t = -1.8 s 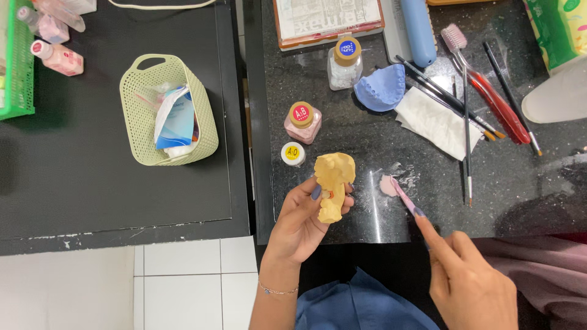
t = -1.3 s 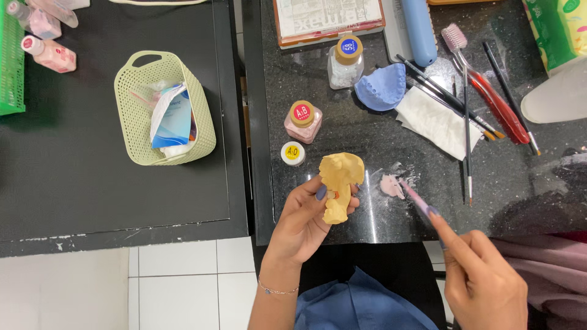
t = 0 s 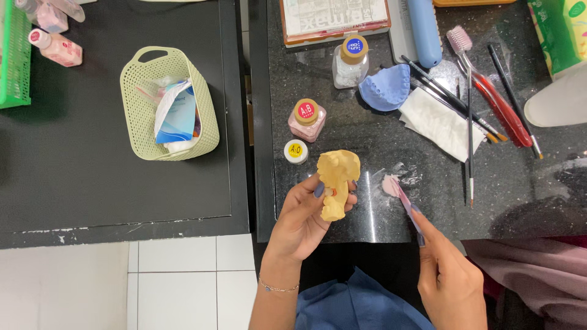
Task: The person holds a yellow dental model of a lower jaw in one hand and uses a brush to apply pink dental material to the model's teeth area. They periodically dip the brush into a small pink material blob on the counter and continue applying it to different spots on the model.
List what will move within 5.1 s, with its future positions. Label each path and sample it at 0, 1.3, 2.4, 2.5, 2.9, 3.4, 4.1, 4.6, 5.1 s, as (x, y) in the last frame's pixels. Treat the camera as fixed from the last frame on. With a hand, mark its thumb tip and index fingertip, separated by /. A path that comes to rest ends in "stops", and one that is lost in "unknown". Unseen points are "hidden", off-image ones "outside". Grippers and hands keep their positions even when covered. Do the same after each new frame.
yellow dental jaw model: (338, 181) (335, 178) (334, 179) (336, 179) (332, 180) (333, 178) (331, 176) (331, 175) (326, 171)
pink and purple spatula: (413, 215) (413, 213) (424, 228) (414, 228) (403, 213) (401, 218) hidden hidden (428, 223)
left hand: (323, 193)/(342, 172) (321, 191)/(339, 170) (321, 193)/(339, 170) (322, 193)/(340, 171) (320, 193)/(338, 170) (321, 191)/(338, 167) (319, 191)/(337, 166) (318, 189)/(335, 164) (314, 181)/(330, 161)
right hand: (425, 246)/(419, 212) (424, 235)/(420, 205) (430, 248)/(432, 219) (419, 249)/(422, 219) (411, 240)/(410, 211) (411, 254)/(403, 223) (549, 186)/(557, 171) (541, 201)/(564, 171) (442, 251)/(436, 216)

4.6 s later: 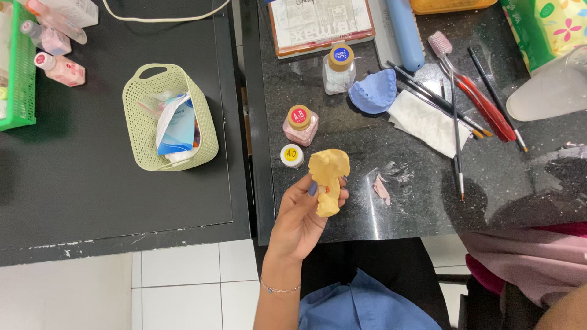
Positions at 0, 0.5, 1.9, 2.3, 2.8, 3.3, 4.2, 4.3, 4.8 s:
pink and purple spatula: hidden (426, 221) (404, 216) (395, 218) (400, 216) (403, 217) (423, 185) (421, 187) (422, 209)
left hand: (317, 193)/(332, 168) (312, 185)/(327, 165) stops
right hand: (531, 193)/(551, 163) (441, 248)/(433, 214) (413, 241)/(409, 210) (404, 252)/(393, 217) (409, 251)/(396, 215) (416, 252)/(401, 215) (440, 198)/(427, 180) (440, 199)/(425, 181) (442, 230)/(424, 209)

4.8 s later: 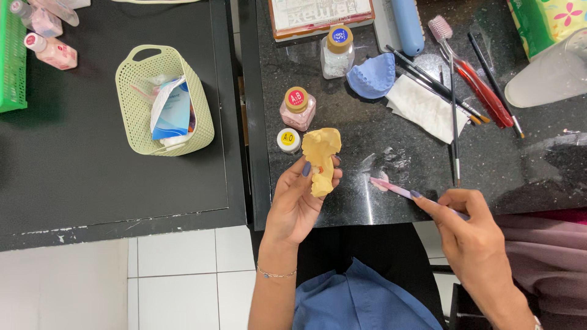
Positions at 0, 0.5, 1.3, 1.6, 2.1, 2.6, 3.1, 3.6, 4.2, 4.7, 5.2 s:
pink and purple spatula: (418, 197) (411, 222) (410, 222) (429, 201) (403, 210) (399, 204) (401, 204) (397, 205) (419, 205) (392, 205) (393, 206)
right hand: (437, 218)/(419, 196) (429, 238)/(419, 221) (425, 235)/(419, 219) (445, 221)/(442, 199) (411, 239)/(410, 207) (407, 240)/(397, 207) (413, 237)/(400, 203) (414, 238)/(403, 207) (429, 234)/(425, 201) (402, 236)/(395, 206) (405, 238)/(393, 205)

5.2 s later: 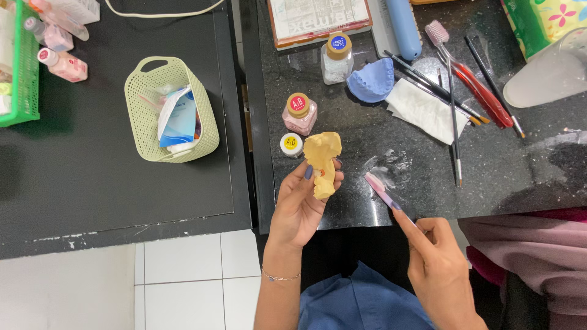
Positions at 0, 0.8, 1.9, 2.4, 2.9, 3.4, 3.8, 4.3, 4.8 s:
pink and purple spatula: (396, 207) (396, 206) (398, 204) (404, 201) (406, 201) (410, 205) (414, 201) (431, 187) (436, 166)
right hand: (410, 239)/(397, 207) (412, 234)/(402, 202) (409, 238)/(399, 208) (415, 236)/(404, 205) (420, 235)/(409, 203) (422, 234)/(419, 202) (427, 239)/(419, 205) (441, 211)/(437, 183) (460, 142)/(467, 125)

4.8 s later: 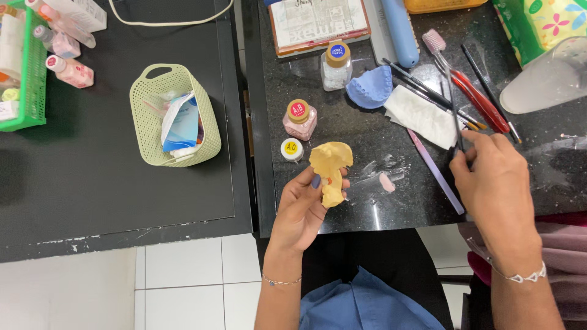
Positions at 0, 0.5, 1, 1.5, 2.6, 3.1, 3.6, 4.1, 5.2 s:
yellow dental jaw model: (331, 170) (349, 191) (349, 192) (346, 190) (335, 186) (333, 185) stops
thin black fine-tipped brush: (456, 124) (549, 229) (538, 200) (528, 176) (511, 176) (506, 177) (507, 180) (509, 186) (487, 154)
left hand: (320, 185)/(333, 161) (330, 196)/(349, 173) (329, 198)/(345, 174) (326, 197)/(341, 172) (315, 194)/(329, 172) (315, 192)/(331, 171) (314, 189)/(329, 169) (313, 190)/(328, 169) (319, 192)/(332, 168)
right hand: (458, 148)/(465, 132) (538, 126)/(536, 122) (555, 130)/(541, 135) (511, 148)/(511, 144) (488, 150)/(496, 140) (480, 153)/(494, 142) (476, 157)/(496, 141) (476, 161)/(487, 156) (431, 162)/(416, 177)

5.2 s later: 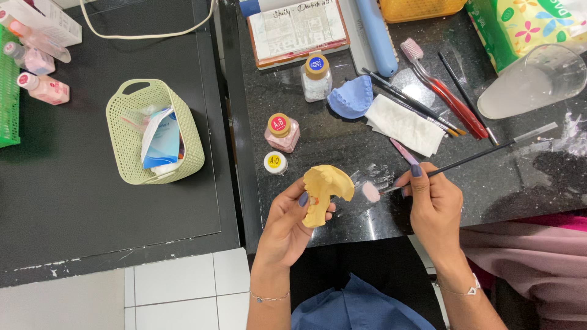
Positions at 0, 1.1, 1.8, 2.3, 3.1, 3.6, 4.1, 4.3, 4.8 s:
yellow dental jaw model: (324, 191) (323, 191) (325, 192) (325, 192) (346, 203) (350, 217) (357, 222) stops
thin black fine-tipped brush: (470, 159) (467, 155) (466, 155) (463, 155) (483, 255) (419, 279) (414, 283) (413, 283) (408, 284)
left hand: (306, 202)/(320, 177) (307, 204)/(317, 176) (304, 203)/(318, 178) (307, 204)/(319, 178) (323, 209)/(341, 185) (323, 223)/(350, 193) (332, 227)/(348, 193) stops
right hand: (416, 168)/(403, 182) (415, 166)/(402, 181) (415, 166)/(403, 181) (412, 166)/(402, 182) (433, 264)/(423, 262) (382, 258)/(384, 249) (377, 261)/(383, 250) (377, 260)/(383, 250) (372, 255)/(378, 247)

